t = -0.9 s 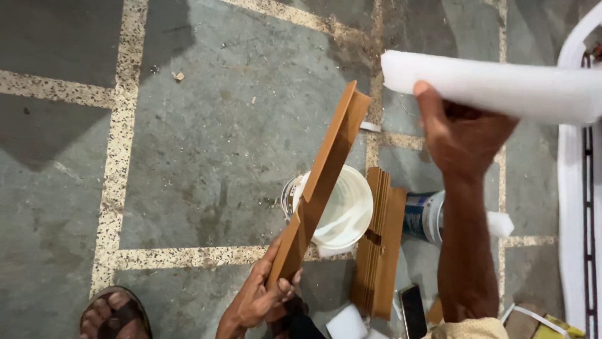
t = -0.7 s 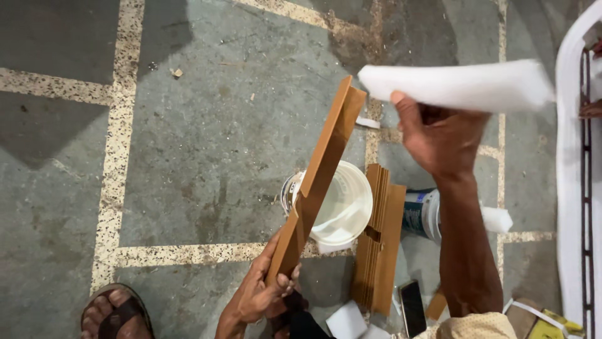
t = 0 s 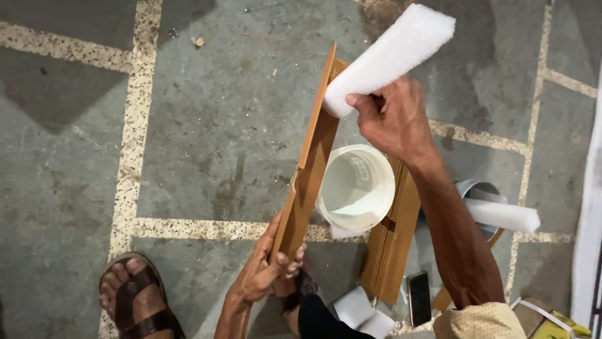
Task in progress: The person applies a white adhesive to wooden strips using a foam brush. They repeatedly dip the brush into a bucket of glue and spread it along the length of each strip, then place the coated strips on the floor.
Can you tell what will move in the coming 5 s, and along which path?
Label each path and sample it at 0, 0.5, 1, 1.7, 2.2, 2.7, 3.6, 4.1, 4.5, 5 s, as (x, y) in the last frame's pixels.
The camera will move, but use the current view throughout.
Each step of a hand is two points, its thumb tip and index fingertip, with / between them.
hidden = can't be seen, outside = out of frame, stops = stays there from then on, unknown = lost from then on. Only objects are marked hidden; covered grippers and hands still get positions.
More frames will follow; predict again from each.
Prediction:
brown L-shaped wooden strip: (310, 162) (288, 148) (286, 150) (287, 151) (278, 150) (257, 151) (268, 150) (263, 149) (266, 148) (281, 155)
white foam applicator strip: (390, 58) (434, 76) (345, 171) (412, 95) (317, 84) (358, 127) (362, 56) (303, 180) (331, 59) (356, 49)
left hand: (286, 253)/(290, 207) (264, 246)/(275, 199) (264, 243)/(275, 195) (252, 250)/(279, 203) (264, 242)/(267, 195) (247, 238)/(254, 193) (260, 245)/(260, 198) (256, 239)/(256, 195) (253, 249)/(258, 197) (269, 245)/(261, 201)
right hand: (355, 95)/(353, 91) (373, 109)/(368, 113) (311, 196)/(315, 184) (381, 129)/(382, 128) (309, 105)/(297, 101) (317, 154)/(315, 153) (311, 81)/(317, 69) (286, 213)/(289, 184) (288, 95)/(285, 75) (327, 62)/(333, 50)

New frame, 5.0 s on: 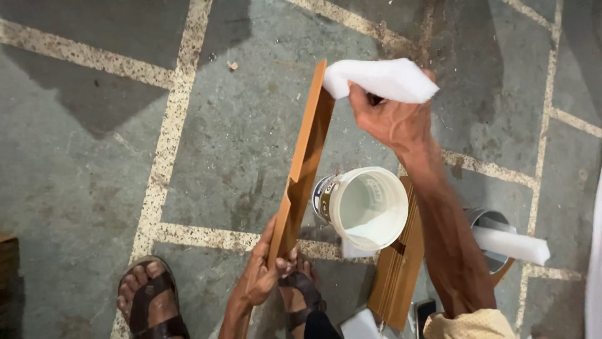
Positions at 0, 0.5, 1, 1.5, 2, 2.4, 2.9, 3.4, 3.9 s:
brown L-shaped wooden strip: (303, 169) (307, 173) (279, 178) (281, 178) (282, 179) (284, 177) (283, 180) (284, 169) (284, 170)
white foam applicator strip: (381, 79) (413, 69) (433, 161) (362, 192) (385, 186) (354, 173) (287, 162) (302, 127) (289, 122)
left hand: (289, 254)/(281, 213) (289, 256)/(285, 215) (259, 237)/(277, 210) (266, 221)/(285, 214) (274, 227)/(284, 214) (285, 230)/(291, 220) (288, 235)/(292, 221) (288, 237)/(291, 225) (287, 236)/(289, 225)
right hand: (354, 89)/(360, 79) (370, 79)/(384, 63) (389, 178)/(395, 162) (352, 205)/(352, 187) (380, 204)/(383, 208) (330, 205)/(330, 199) (288, 178)/(291, 173) (292, 147)/(293, 142) (286, 148)/(285, 138)

